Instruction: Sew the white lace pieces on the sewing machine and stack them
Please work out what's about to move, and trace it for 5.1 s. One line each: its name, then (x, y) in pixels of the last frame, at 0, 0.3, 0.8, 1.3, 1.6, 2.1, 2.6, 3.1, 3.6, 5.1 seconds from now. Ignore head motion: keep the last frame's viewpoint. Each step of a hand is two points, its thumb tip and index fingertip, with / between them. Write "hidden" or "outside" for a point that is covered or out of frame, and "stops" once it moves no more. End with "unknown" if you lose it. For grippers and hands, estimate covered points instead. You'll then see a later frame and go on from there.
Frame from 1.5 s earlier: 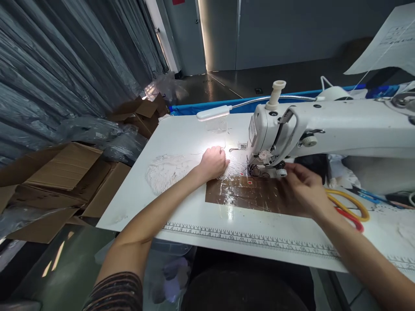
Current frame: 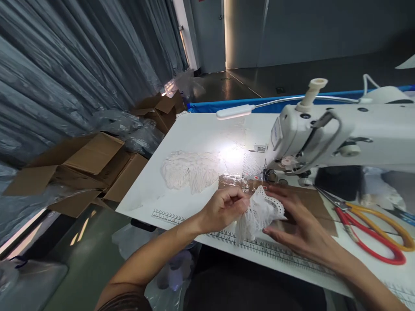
white lace piece: (258, 213) (264, 231) (271, 197) (275, 201) (272, 197) (265, 197) (253, 198) (252, 200) stops
left hand: (250, 199)/(243, 209) (270, 214)/(264, 194) (248, 170)/(250, 168) (256, 196)/(262, 191) (252, 210)/(247, 207) (263, 204)/(258, 185) (253, 196)/(248, 176) (254, 197)/(247, 178) (252, 196)/(246, 177) (259, 199)/(261, 192)
right hand: (268, 228)/(264, 200) (261, 250)/(267, 253) (287, 187)/(292, 200) (290, 186)/(290, 187) (288, 188)/(291, 191) (266, 188)/(268, 185) (272, 197)/(262, 186) (271, 200)/(259, 187) (273, 208)/(259, 197) (272, 211)/(257, 200)

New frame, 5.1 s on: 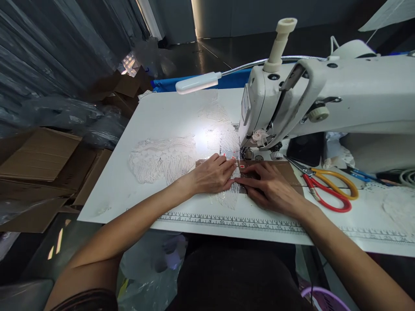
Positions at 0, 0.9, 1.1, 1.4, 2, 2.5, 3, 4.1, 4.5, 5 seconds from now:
white lace piece: (228, 183) (231, 174) (231, 173) (233, 175) (234, 174) (236, 170) (238, 163) (230, 159) (233, 163) (232, 158)
left hand: (236, 180)/(237, 173) (238, 170)/(240, 160) (237, 171)/(240, 160) (238, 171)/(239, 159) (237, 174)/(241, 168) (238, 172)/(240, 162) (241, 168)/(240, 157) (240, 173)/(237, 173) (238, 166)/(237, 167) (240, 176)/(238, 177)
right hand: (248, 189)/(234, 181) (248, 183)/(238, 172) (249, 181)/(238, 173) (249, 180)/(239, 172) (250, 180)/(239, 171) (249, 173)/(239, 163) (251, 172)/(244, 160) (244, 176)/(240, 169) (250, 178)/(239, 172) (257, 177)/(245, 174)

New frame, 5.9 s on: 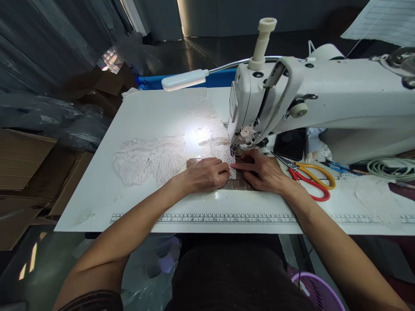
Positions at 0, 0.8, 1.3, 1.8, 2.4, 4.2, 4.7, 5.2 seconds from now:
white lace piece: (222, 154) (218, 148) (217, 143) (216, 139) (217, 140) (219, 136) stops
white lace piece: hidden hidden hidden hidden hidden (168, 161) (166, 163) (232, 200)
left hand: (228, 176)/(226, 178) (227, 179)/(229, 169) (228, 175)/(230, 162) (230, 174)/(230, 158) (231, 173)/(230, 153) (172, 151)/(171, 153) (171, 157)/(171, 165) (236, 189)/(243, 183)
right hand: (244, 171)/(232, 167) (241, 168)/(230, 160) (242, 170)/(231, 162) (245, 166)/(235, 157) (245, 163)/(244, 154) unknown

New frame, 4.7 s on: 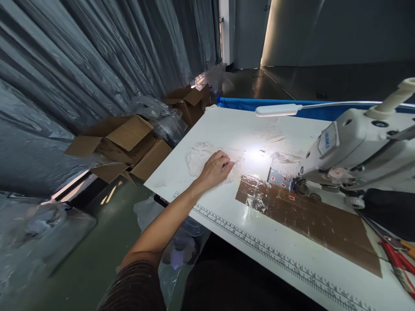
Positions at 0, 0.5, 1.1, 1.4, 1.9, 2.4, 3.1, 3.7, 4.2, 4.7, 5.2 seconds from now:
white lace piece: (227, 168) (288, 233) (297, 223) (302, 213) (280, 209) (271, 203) stops
left hand: (233, 164)/(229, 171) (299, 224)/(308, 221) (277, 209)/(284, 198) (280, 202)/(285, 198) (286, 210)/(284, 186) (271, 200)/(269, 179) (266, 193)/(263, 176) (270, 195)/(264, 176) stops

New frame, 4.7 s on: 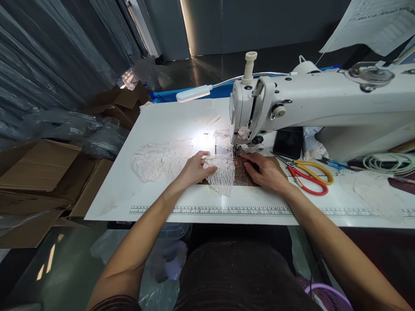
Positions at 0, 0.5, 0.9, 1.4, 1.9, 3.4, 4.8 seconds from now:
white lace piece: (221, 173) (221, 174) (221, 174) (224, 177) (226, 172) (228, 167) (228, 160)
left hand: (217, 168)/(209, 155) (218, 170)/(210, 156) (218, 170)/(210, 156) (230, 171)/(235, 169) (230, 168)/(233, 158) (231, 166)/(234, 160) (227, 163)/(230, 158)
right hand: (245, 164)/(237, 155) (242, 179)/(230, 176) (241, 180)/(230, 175) (241, 179)/(230, 176) (242, 178)/(231, 171) (242, 173)/(233, 165) (257, 172)/(245, 163)

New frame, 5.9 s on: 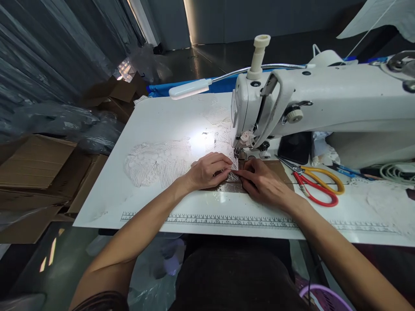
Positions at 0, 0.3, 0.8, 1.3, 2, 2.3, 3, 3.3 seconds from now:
white lace piece: (228, 162) (227, 160) (227, 158) (227, 153) (224, 150) (222, 146) (222, 142) (222, 142)
left hand: (231, 171)/(231, 173) (233, 175)/(232, 177) (233, 177)/(231, 178) (233, 181)/(232, 180) (230, 178)/(234, 170) (230, 175)/(235, 166) (232, 174)/(234, 159) (233, 173)/(235, 158)
right hand: (244, 180)/(233, 174) (247, 185)/(234, 181) (249, 173)/(235, 169) (247, 173)/(235, 170) (247, 171)/(235, 163) (247, 172)/(235, 165) (254, 159)/(251, 164) (250, 163)/(248, 163)

